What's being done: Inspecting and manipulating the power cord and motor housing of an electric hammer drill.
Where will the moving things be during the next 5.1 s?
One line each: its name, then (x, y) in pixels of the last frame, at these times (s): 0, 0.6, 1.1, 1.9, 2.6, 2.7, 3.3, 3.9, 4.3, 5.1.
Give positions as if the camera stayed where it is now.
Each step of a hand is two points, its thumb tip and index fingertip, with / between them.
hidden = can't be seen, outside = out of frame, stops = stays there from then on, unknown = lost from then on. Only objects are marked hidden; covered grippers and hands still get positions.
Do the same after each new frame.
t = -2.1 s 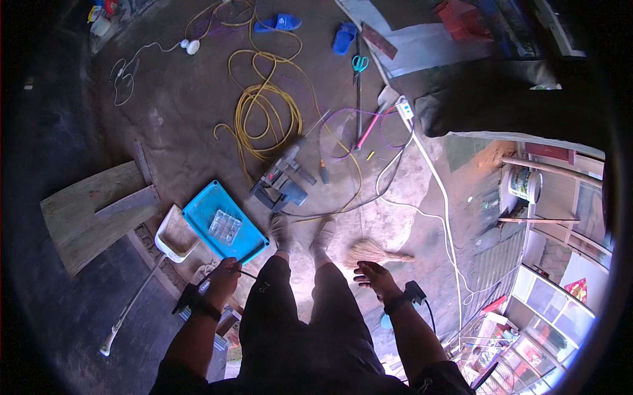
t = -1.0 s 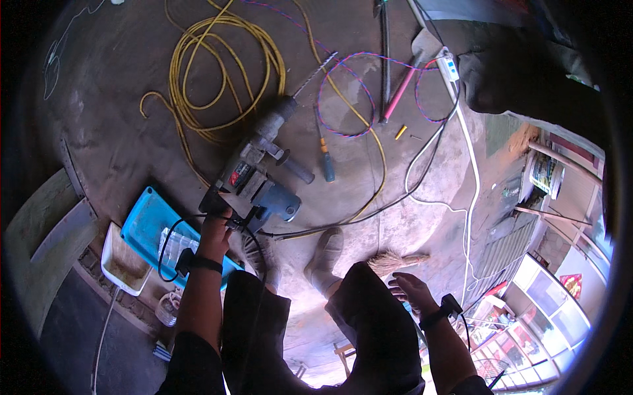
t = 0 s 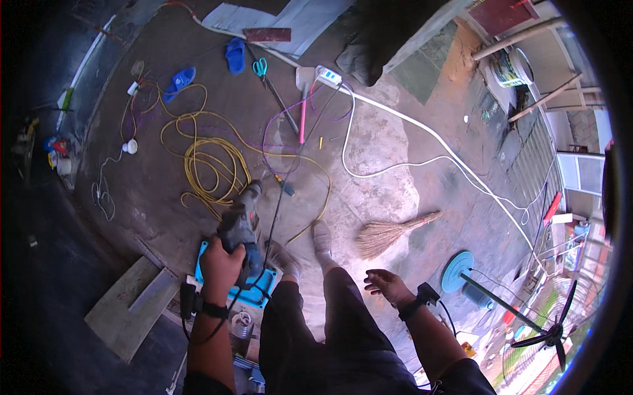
grey electric hammer drill: (241, 225) (305, 264) (296, 250) (296, 238) (288, 235) (278, 235) (266, 218) (303, 238) (302, 238) (310, 236)
black drill power cord: (288, 178) (333, 179) (322, 174) (326, 171) (315, 172) (306, 176) (301, 175) (274, 187) (267, 199) (273, 221)
left hand: (242, 247)/(225, 243) (294, 288)/(281, 278) (293, 274)/(287, 259) (301, 260)/(297, 249) (282, 262)/(275, 250) (274, 262)/(264, 253) (262, 270)/(248, 252) (308, 262)/(307, 256) (316, 262)/(316, 256) (285, 258)/(290, 243)
right hand: (371, 274)/(367, 273) (380, 291)/(374, 287) (370, 292)/(365, 289) (324, 272)/(329, 239) (333, 268)/(337, 242) (345, 268)/(350, 248) (361, 277)/(365, 265) (345, 278)/(355, 248) (327, 266)/(326, 242) (328, 254)/(331, 246)

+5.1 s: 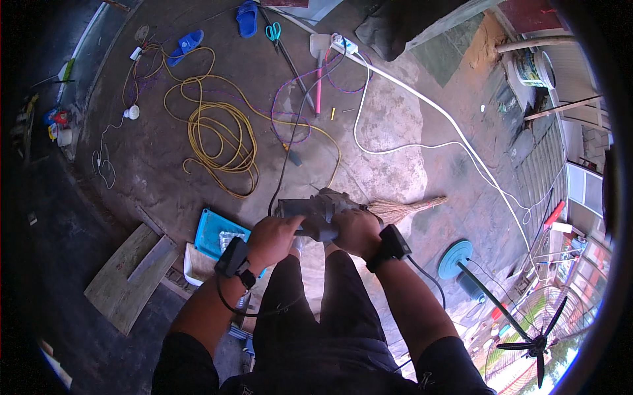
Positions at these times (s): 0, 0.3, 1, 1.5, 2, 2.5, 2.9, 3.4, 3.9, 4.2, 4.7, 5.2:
grey electric hammer drill: (316, 214) (324, 218) (328, 222) (322, 208) (307, 211) (303, 209) (300, 208) (299, 213) (296, 214) (293, 199) (293, 191) (287, 190)
black drill power cord: (277, 193) (246, 192) (233, 349) (234, 262) (229, 209) (261, 189) (264, 223) (250, 197) (263, 180) (257, 190) (247, 268) (261, 253)
left hand: (289, 235)/(295, 220) (248, 241)/(247, 239) (219, 368)/(213, 368) (227, 307)/(221, 305) (229, 242)/(227, 234) (280, 212)/(280, 205) (290, 251)/(291, 246) (254, 194)/(257, 182) (262, 193)/(267, 186) (255, 217)/(257, 213) (232, 307)/(232, 306) (252, 286)/(248, 284)
right hand: (333, 233)/(337, 226) (344, 242)/(348, 235) (349, 245)/(352, 239) (349, 229)/(348, 218) (331, 234)/(332, 225) (327, 235)/(327, 225) (320, 233)/(319, 225) (311, 239)/(314, 228) (306, 244)/(306, 225) (305, 228)/(308, 203) (306, 216)/(311, 191) (301, 215)/(306, 189)

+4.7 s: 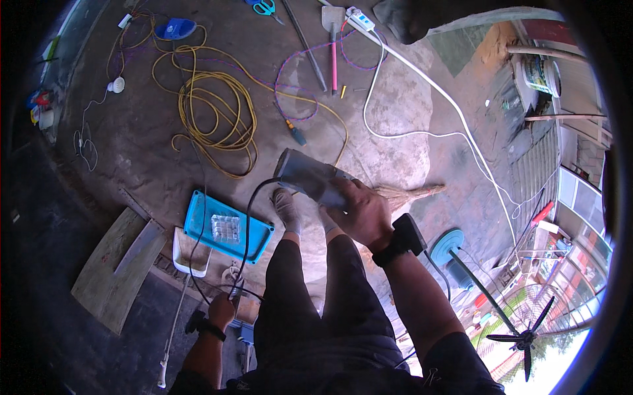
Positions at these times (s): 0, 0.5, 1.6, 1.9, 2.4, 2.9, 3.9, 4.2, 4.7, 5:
grey electric hammer drill: (315, 180) (307, 178) (316, 191) (323, 190) (328, 205) (327, 207) (334, 199) (328, 208) (322, 189) (319, 189)
black drill power cord: (244, 257) (262, 242) (282, 186) (291, 180) (340, 195) (218, 166) (302, 219) (293, 220) (286, 175) (281, 173)
left hand: (230, 300)/(229, 298) (253, 279)/(248, 276) (273, 183)/(275, 178) (293, 169)/(284, 162) (335, 199)/(331, 189) (330, 201)/(325, 184) (325, 189)/(321, 183) (339, 188)/(336, 182) (275, 179)/(269, 180) (267, 185)/(262, 193)
right hand: (329, 210)/(335, 181) (323, 208)/(330, 177) (338, 221)/(336, 193) (344, 224)/(341, 196) (349, 235)/(339, 207) (348, 233)/(339, 194) (347, 236)/(334, 201) (340, 231)/(328, 200) (345, 220)/(340, 190) (341, 225)/(342, 198)

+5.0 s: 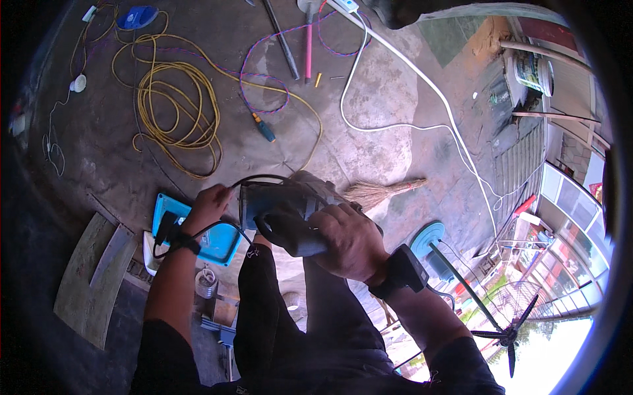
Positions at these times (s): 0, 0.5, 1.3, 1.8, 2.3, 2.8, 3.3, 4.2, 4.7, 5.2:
grey electric hammer drill: (287, 209) (287, 212) (270, 206) (258, 203) (238, 216) (254, 223) (273, 216) (286, 217) (276, 211) (254, 208)
black drill power cord: (247, 178) (252, 179) (179, 222) (211, 253) (165, 246) (258, 227) (267, 181) (262, 186) (232, 181) (211, 195)
left hand: (232, 193)/(227, 201) (233, 188)/(233, 193) (261, 226)/(259, 225) (288, 273)/(285, 265) (240, 291)/(241, 284) (250, 222)/(241, 203) (260, 181)/(256, 177) (245, 189)/(242, 188) (287, 212)/(281, 207) (282, 234)/(273, 215)
right hand: (314, 250)/(314, 221) (315, 252)/(321, 223) (310, 246)/(304, 201) (284, 239)/(278, 201) (254, 257)/(249, 213) (262, 256)/(258, 219) (305, 256)/(297, 217) (322, 266)/(309, 235) (321, 254)/(309, 221) (291, 243)/(281, 212)

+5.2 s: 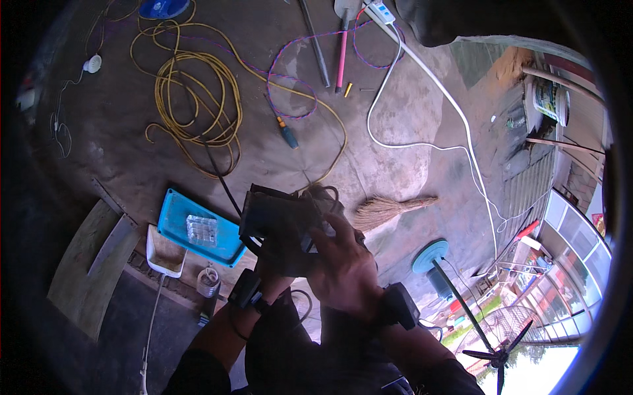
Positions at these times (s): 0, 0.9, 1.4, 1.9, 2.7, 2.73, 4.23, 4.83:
grey electric hammer drill: (285, 225) (279, 224) (319, 222) (290, 241) (302, 253) (303, 254) (54, 226) hidden
black drill power cord: (232, 200) (203, 262) (244, 193) (232, 235) (243, 280) (242, 278) (29, 223) hidden
left hand: (304, 248)/(297, 228) (270, 314)/(269, 307) (307, 270)/(316, 258) (219, 243)/(214, 239) (232, 294)/(226, 293) (228, 293)/(223, 292) (29, 238)/(27, 236) unknown
right hand: (321, 264)/(314, 232) (289, 247)/(292, 226) (294, 273)/(291, 240) (313, 268)/(312, 238) (326, 281)/(328, 250) (325, 281)/(326, 251) unknown

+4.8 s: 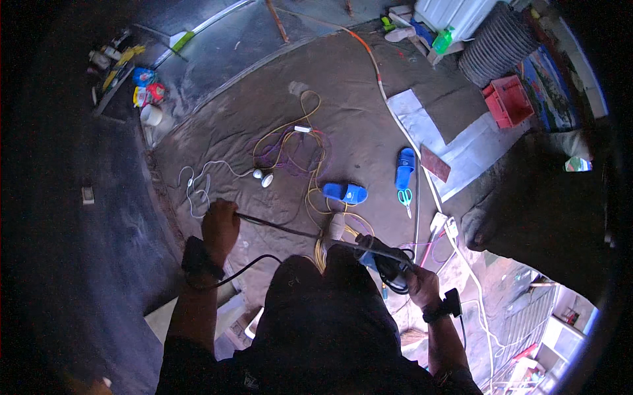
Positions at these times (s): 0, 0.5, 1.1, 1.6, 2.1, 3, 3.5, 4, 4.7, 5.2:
grey electric hammer drill: (386, 261) (394, 218) (364, 193) (381, 221) (386, 229) (360, 249) (358, 241) (341, 232) (337, 257) (321, 237)
black drill power cord: (272, 225) (278, 92) (294, 19) outside outside (373, 20) (372, 27) (382, 45) (385, 116) (329, 78)
left hand: (235, 215)/(234, 208) (243, 71)/(245, 60) outside outside outside outside (354, 6)/outside (362, 20)/(366, 15) (367, 56)/(370, 51) (333, 6)/(345, 5)
right hand: (408, 273)/(407, 272) (420, 234)/(414, 242) (398, 214)/(378, 228) (403, 239)/(390, 248) (388, 252)/(394, 257) (375, 270)/(360, 277) (371, 265)/(358, 272) (347, 258)/(344, 259) (333, 280)/(323, 281) (327, 269)/(316, 263)

